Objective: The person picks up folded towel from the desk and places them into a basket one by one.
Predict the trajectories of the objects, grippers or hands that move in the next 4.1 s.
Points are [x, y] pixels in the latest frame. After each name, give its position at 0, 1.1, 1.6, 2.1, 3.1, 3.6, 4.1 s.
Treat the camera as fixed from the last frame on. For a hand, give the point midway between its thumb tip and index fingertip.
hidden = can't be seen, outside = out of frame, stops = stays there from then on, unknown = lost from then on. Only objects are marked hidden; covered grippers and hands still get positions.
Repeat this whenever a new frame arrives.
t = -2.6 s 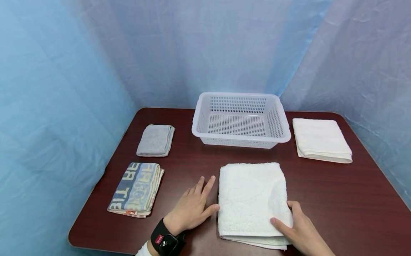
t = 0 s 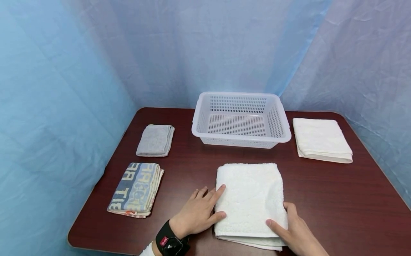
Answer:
left hand: [226, 198] [227, 199] [229, 201] [229, 202] [231, 204] stops

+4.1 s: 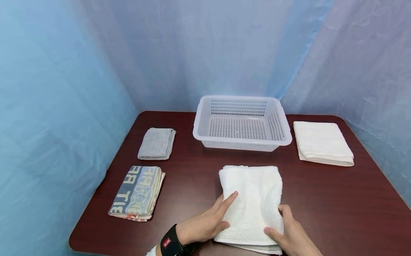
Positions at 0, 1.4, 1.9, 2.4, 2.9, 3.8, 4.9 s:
white folded terry towel: [251, 206] [255, 187] [253, 183] [252, 181] [252, 180] [253, 176] [249, 162]
left hand: [234, 207] [237, 198] [240, 200] [238, 197] [238, 195] [239, 191] [235, 175]
right hand: [271, 219] [273, 203] [271, 198] [270, 196] [270, 195] [272, 191] [268, 177]

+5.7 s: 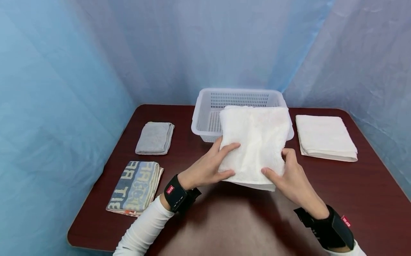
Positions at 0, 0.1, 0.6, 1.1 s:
white folded terry towel: [254, 146] [254, 144] [259, 134] hidden
left hand: [238, 159] [239, 157] [242, 147] unknown
right hand: [272, 161] [273, 160] [277, 150] unknown

